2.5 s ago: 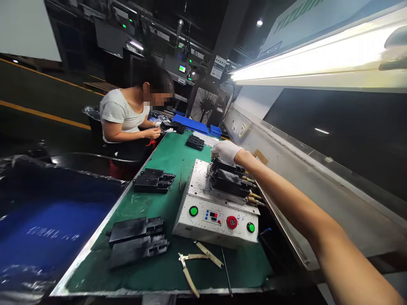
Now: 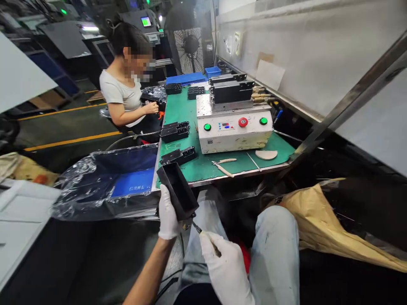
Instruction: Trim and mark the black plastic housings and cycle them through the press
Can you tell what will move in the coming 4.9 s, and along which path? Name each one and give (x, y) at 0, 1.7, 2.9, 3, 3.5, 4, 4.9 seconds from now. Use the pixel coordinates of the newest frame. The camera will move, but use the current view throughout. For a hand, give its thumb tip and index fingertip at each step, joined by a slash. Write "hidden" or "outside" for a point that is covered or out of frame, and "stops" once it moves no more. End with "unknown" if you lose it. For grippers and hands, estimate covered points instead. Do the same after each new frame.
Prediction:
black plastic housing: (178, 191) (197, 202) hidden hidden (214, 239) (213, 239) (217, 239)
trimming knife with cream handle: (207, 240) (235, 236) (261, 218) (262, 219) (239, 225) (236, 226) (255, 228)
left hand: (163, 184)/(178, 181) (187, 190)/(200, 190) unknown
right hand: (206, 235)/(201, 239) (234, 233)/(228, 239) (261, 215)/(255, 218) (261, 219)/(254, 221) (240, 227)/(231, 219) (236, 226)/(225, 223) (255, 223)/(241, 230)

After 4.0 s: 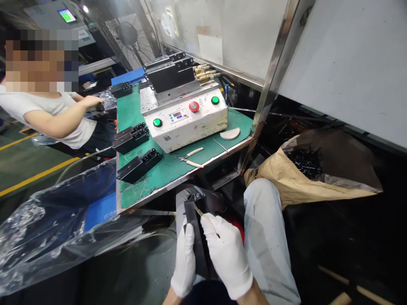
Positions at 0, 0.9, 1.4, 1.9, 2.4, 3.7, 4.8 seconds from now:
black plastic housing: (196, 238) (204, 237) (206, 256) (208, 253) (205, 235) (198, 222) (143, 181)
trimming knife with cream handle: (205, 219) (224, 213) (223, 207) (223, 206) (214, 233) (212, 235) (214, 172)
left hand: (188, 223)/(195, 214) (185, 217)/(194, 211) (195, 219)/(213, 222) (198, 218)/(210, 218) (197, 210)/(212, 214) (195, 204)/(210, 207) (150, 168)/(146, 162)
right hand: (206, 219)/(196, 220) (224, 208)/(215, 220) (218, 206)/(212, 210) (220, 206)/(218, 209) (217, 231)/(213, 233) (209, 231)/(219, 243) (211, 166)/(206, 168)

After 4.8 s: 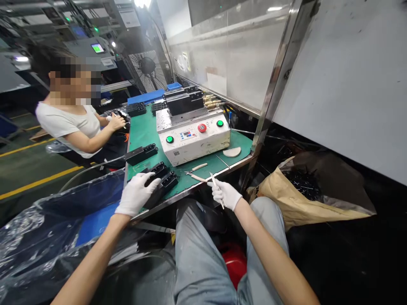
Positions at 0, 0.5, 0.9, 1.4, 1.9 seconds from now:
black plastic housing: (154, 171) (150, 171) (134, 200) (154, 205) (164, 209)
trimming knife with cream handle: (216, 187) (222, 173) (200, 231) (197, 247) (212, 232)
left hand: (158, 180)/(154, 174) (154, 175)/(149, 166) (124, 207)/(142, 195) (140, 211)/(150, 200) (143, 214)/(159, 204)
right hand: (214, 181)/(209, 183) (223, 175)/(221, 182) (195, 226)/(192, 229) (194, 242)/(188, 245) (210, 227)/(206, 234)

